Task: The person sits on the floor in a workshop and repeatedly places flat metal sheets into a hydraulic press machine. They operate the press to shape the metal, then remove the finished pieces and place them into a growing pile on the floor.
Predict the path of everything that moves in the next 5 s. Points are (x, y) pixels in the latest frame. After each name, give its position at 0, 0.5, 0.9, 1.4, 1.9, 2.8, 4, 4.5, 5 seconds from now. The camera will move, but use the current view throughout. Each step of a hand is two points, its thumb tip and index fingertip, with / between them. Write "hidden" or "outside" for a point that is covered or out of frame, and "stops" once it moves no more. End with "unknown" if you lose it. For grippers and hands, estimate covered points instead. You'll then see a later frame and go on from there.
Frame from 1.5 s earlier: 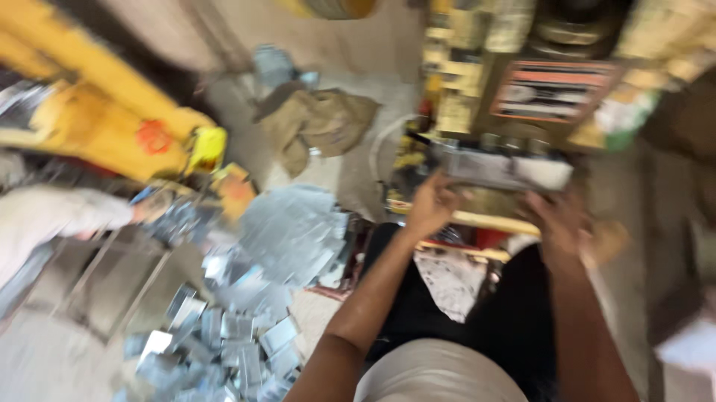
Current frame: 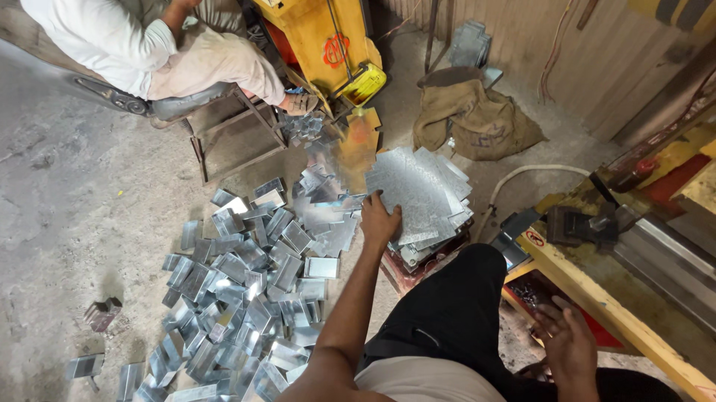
notched galvanized metal sheet: (409, 194) (408, 186) (445, 173) (555, 284) (581, 295) (587, 293) (575, 291) stops
left hand: (399, 208)/(380, 191) (386, 187)/(359, 182) (425, 177)/(419, 166) (506, 251)/(507, 242) (529, 261)/(529, 248) (529, 270)/(533, 245) (521, 269)/(521, 244) (512, 264)/(512, 246) (512, 267)/(513, 248)
right hand: (569, 309)/(555, 299) (564, 313)/(552, 304) (562, 315)/(548, 307) (591, 341)/(576, 318) (587, 357)/(599, 331) (591, 357)/(600, 331) (586, 354)/(591, 328) (575, 349)/(585, 319) (577, 350)/(584, 323)

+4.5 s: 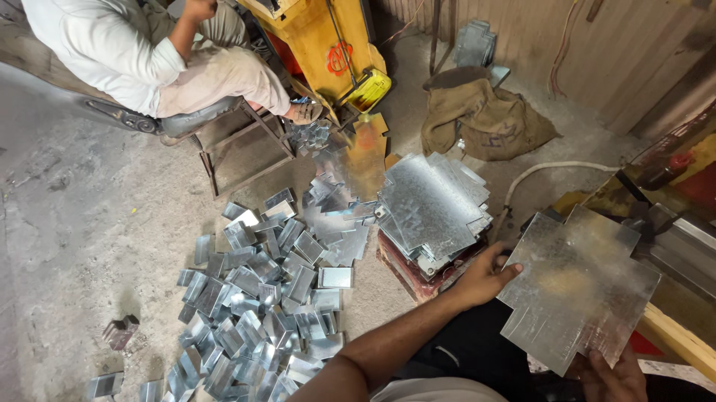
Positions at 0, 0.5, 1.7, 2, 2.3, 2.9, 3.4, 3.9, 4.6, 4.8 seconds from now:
notched galvanized metal sheet: (578, 289) (581, 290) (572, 292) (600, 305) (599, 311) (668, 309) (663, 306) (701, 293) (668, 319) (664, 308)
left hand: (520, 267)/(519, 248) (520, 269)/(521, 250) (515, 269)/(513, 256) (526, 273)/(524, 268) (539, 292)/(542, 287) (592, 281)/(598, 279) (590, 265)/(596, 280) (581, 245)/(606, 270) (618, 327)/(619, 293) (606, 299)/(604, 276)
right hand: (592, 352)/(600, 320) (594, 353)/(600, 325) (586, 355)/(590, 331) (602, 364)/(613, 337) (621, 378)/(627, 352) (706, 379)/outside outside outside outside/(588, 394) outside

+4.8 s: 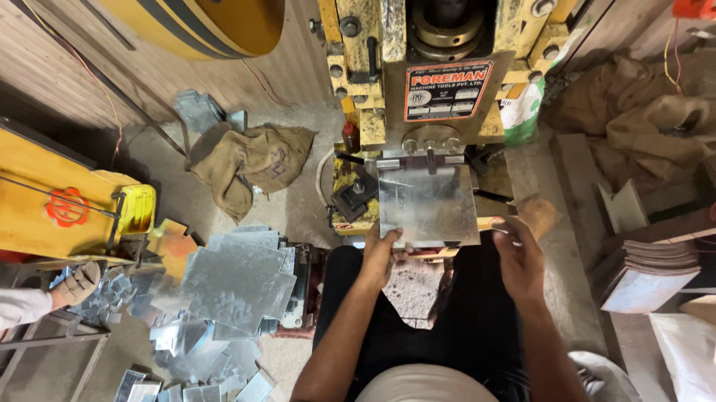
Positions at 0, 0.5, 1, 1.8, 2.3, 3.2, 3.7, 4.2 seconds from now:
notched galvanized metal sheet: (427, 204) (424, 196) (432, 179) (434, 192) (423, 202) (423, 204) (421, 190) (444, 230)
left hand: (398, 231)/(389, 216) (381, 228)/(389, 220) (354, 214)/(388, 212) (399, 226)/(392, 210) (392, 235)/(385, 221) (398, 267)/(403, 266) (423, 206)/(424, 224) (385, 225)/(411, 230)
right hand: (495, 237)/(499, 223) (472, 223)/(471, 206) (509, 194)/(478, 195) (437, 226)/(438, 215) (431, 232)/(421, 238) (429, 236)/(421, 236) (467, 233)/(441, 239) (484, 225)/(477, 220)

